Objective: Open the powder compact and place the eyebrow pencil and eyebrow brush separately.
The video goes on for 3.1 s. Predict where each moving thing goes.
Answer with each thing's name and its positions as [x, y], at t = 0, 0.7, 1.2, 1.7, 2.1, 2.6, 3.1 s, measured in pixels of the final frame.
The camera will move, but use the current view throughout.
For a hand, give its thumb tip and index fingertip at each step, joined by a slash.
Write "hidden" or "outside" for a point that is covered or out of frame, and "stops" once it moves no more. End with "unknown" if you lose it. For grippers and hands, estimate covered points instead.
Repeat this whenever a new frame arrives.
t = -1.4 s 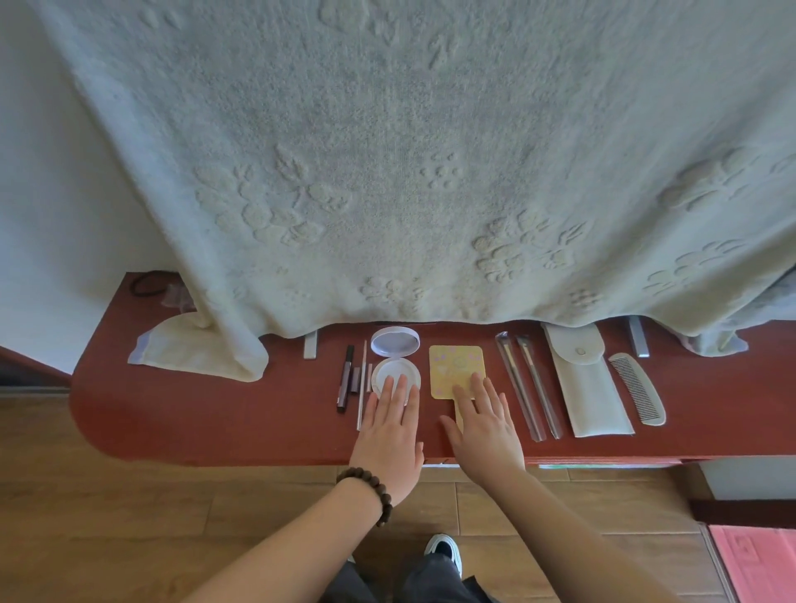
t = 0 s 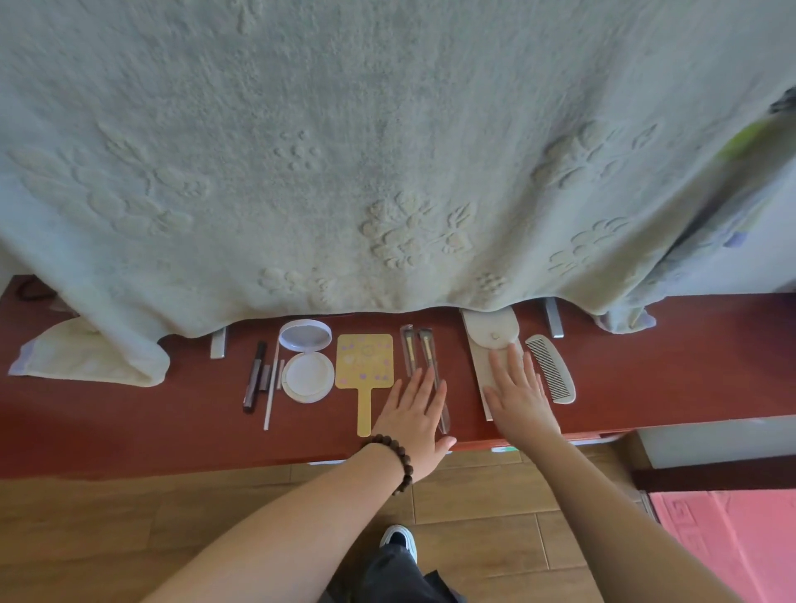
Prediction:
cream snap pouch: [498, 363] [465, 372] [467, 371] stops
white comb: [552, 368] [552, 368] [552, 368] [538, 361] [528, 365] stops
left hand: [454, 429]/[444, 374] [447, 424]/[436, 372] [439, 428]/[431, 375] [445, 420]/[424, 374] [441, 431]/[419, 387] [442, 443]/[414, 406] [446, 435]/[425, 385]
right hand: [487, 382]/[495, 346] [455, 393]/[466, 355] [498, 385]/[513, 348] [522, 382]/[537, 352] [519, 391]/[513, 359] [455, 425]/[452, 373] [456, 414]/[455, 369]

